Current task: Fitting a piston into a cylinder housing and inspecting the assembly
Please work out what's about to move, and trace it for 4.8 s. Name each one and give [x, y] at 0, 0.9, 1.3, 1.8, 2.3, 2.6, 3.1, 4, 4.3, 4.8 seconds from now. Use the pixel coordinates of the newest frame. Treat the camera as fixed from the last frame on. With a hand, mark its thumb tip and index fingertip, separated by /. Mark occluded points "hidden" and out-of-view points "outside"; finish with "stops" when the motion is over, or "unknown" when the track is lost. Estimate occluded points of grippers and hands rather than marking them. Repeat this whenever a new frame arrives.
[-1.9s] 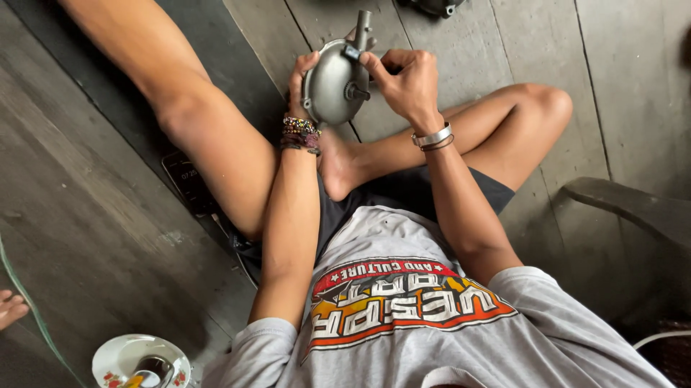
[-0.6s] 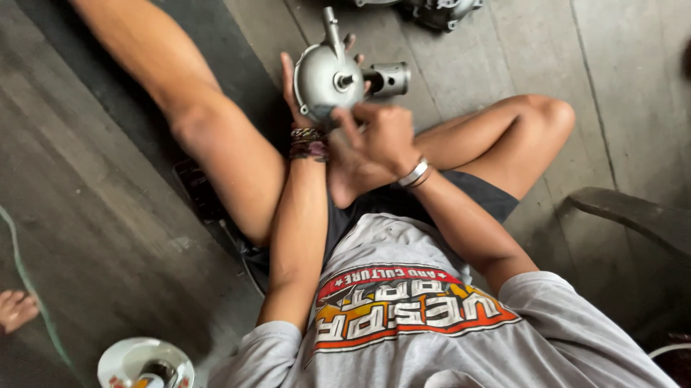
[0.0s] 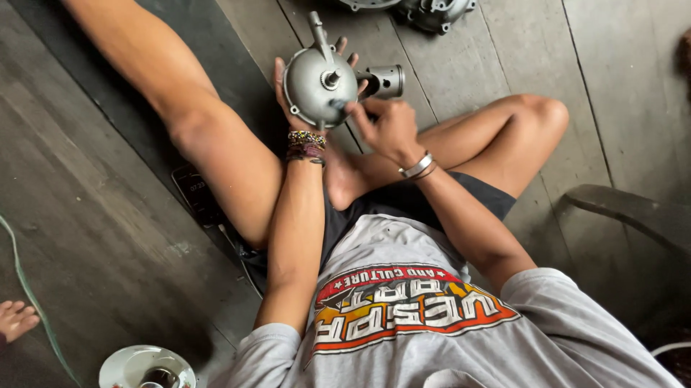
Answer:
small blue brush: [350, 107] [348, 115] [368, 104] [347, 113] [354, 97] [343, 109] [365, 90] [352, 107] [339, 117] [354, 103]
left hand: [279, 61]/[324, 34] [284, 60]/[340, 34] [282, 62]/[343, 33] [281, 59]/[330, 27] [275, 62]/[314, 33] [272, 63]/[313, 36] [284, 66]/[323, 38] stops
right hand: [350, 106]/[373, 126] [348, 115]/[373, 135] [363, 103]/[380, 125] [347, 114]/[369, 136] [357, 88]/[371, 121] [346, 103]/[359, 127] [370, 84]/[381, 113] [356, 100]/[369, 125] [342, 108]/[359, 133] [358, 97]/[369, 124]

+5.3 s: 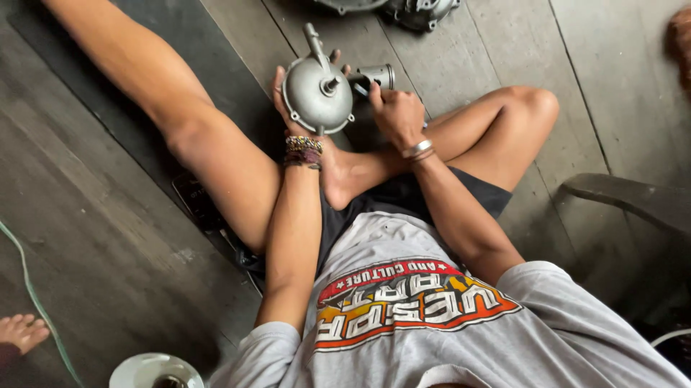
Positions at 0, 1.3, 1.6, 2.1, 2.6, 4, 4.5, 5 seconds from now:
small blue brush: [368, 87] [349, 120] [357, 107] [347, 121] [349, 125] [357, 113] [348, 128] [347, 112]
left hand: [280, 69]/[312, 55] [280, 70]/[331, 45] [285, 73]/[337, 46] [278, 71]/[327, 42] [283, 71]/[331, 47] [285, 73]/[329, 45] [283, 71]/[327, 42] [289, 72]/[326, 58]
right hand: [373, 86]/[383, 106] [347, 108]/[360, 128] [364, 97]/[376, 119] [351, 109]/[367, 130] [350, 113]/[367, 131] [362, 97]/[373, 117] [341, 118]/[358, 135] [341, 115]/[359, 127]

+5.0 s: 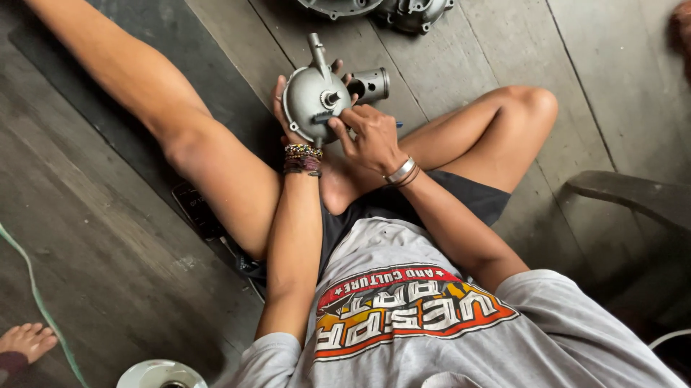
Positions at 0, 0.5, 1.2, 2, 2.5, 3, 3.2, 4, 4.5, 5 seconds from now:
silver domed metal engine cover: [317, 103] [319, 104] [314, 102] [313, 90] [312, 77] [311, 100] stops
small blue brush: [340, 117] [336, 117] [352, 108] [343, 104] [347, 101] [361, 113] [350, 110] [348, 104] [355, 97] [342, 110]
left hand: [282, 79]/[317, 64] [286, 78]/[323, 62] [274, 80]/[315, 45] [278, 68]/[303, 41] [266, 60]/[282, 23] [270, 84]/[288, 53] [269, 83]/[295, 46] [271, 81]/[310, 40] [270, 80]/[302, 39] [265, 82]/[303, 38]
right hand: [333, 120]/[352, 132] [329, 121]/[351, 134] [347, 109]/[370, 122] [337, 106]/[363, 114] [341, 99]/[364, 116] [356, 109]/[381, 125] [342, 108]/[370, 123] [343, 107]/[364, 123] [349, 102]/[367, 121] [340, 109]/[360, 127]

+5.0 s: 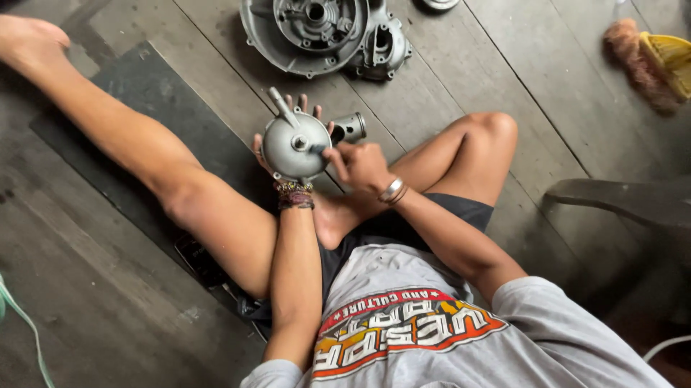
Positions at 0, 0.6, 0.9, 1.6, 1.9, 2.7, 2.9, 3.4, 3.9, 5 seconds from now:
small blue brush: [327, 151] [332, 136] [336, 134] [326, 120] [335, 124] [321, 170] [329, 148] [313, 152] [324, 153] [323, 160]
left hand: [256, 135]/[286, 95] [259, 140]/[283, 98] [256, 136]/[289, 96] [261, 133]/[301, 95] [256, 129]/[291, 94] [261, 130]/[297, 96] [266, 129]/[291, 109] [261, 131]/[291, 100] [271, 129]/[305, 104] [272, 128]/[306, 104]
right hand: [325, 151]/[345, 164] [334, 135]/[352, 154] [334, 135]/[354, 160] [328, 120]/[355, 146] [334, 124]/[359, 150] [317, 172]/[343, 179] [329, 148]/[355, 161] [314, 152]/[335, 168] [320, 153]/[340, 168] [321, 158]/[350, 168]

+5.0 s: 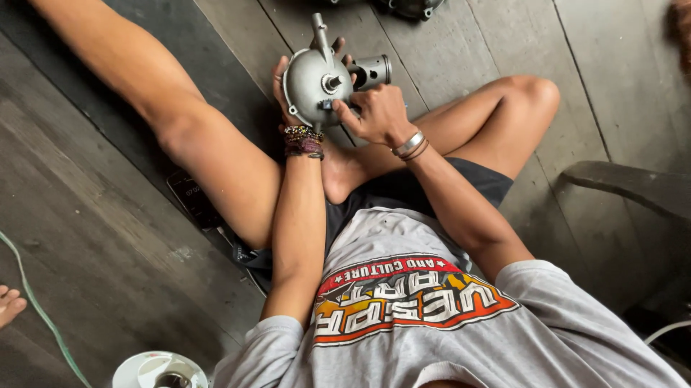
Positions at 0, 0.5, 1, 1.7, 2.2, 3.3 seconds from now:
small blue brush: [338, 106] [339, 106] [346, 105] [354, 110] [333, 111] [352, 99]
left hand: [284, 59]/[326, 35] [287, 59]/[328, 35] [277, 67]/[316, 30] [275, 65]/[318, 23] [275, 63]/[307, 40] [279, 64]/[313, 34]

